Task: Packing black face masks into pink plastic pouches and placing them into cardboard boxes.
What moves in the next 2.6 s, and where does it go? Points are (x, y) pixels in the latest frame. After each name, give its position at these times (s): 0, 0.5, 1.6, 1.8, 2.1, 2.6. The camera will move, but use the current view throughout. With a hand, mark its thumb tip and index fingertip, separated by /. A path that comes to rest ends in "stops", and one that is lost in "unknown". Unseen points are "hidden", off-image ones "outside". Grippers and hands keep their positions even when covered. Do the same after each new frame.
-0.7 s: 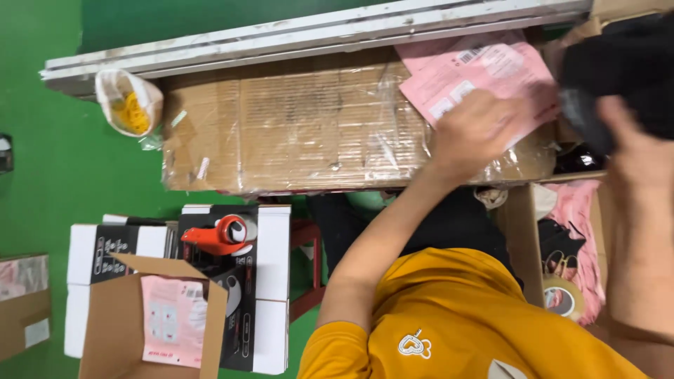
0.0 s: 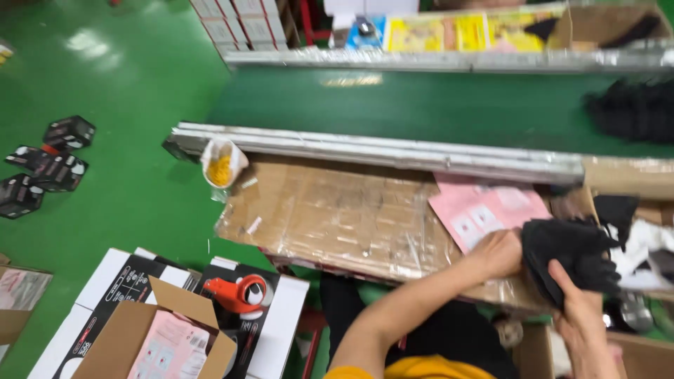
stack of black face masks: (567, 258) (506, 203) (498, 234) (504, 220) hidden hidden
pink plastic pouch: (489, 219) (467, 214) (466, 232) (462, 243) (417, 233) (414, 212)
left hand: (523, 244)/(529, 239) (493, 201)/(489, 151) (458, 212)/(463, 207) (423, 223)/(401, 164) (418, 220)/(415, 203) (427, 204)/(424, 201)
right hand: (551, 262)/(566, 241) (519, 222)/(521, 190) (496, 235)/(479, 218) (506, 230)/(482, 216) (447, 222)/(433, 215) (439, 202)/(447, 201)

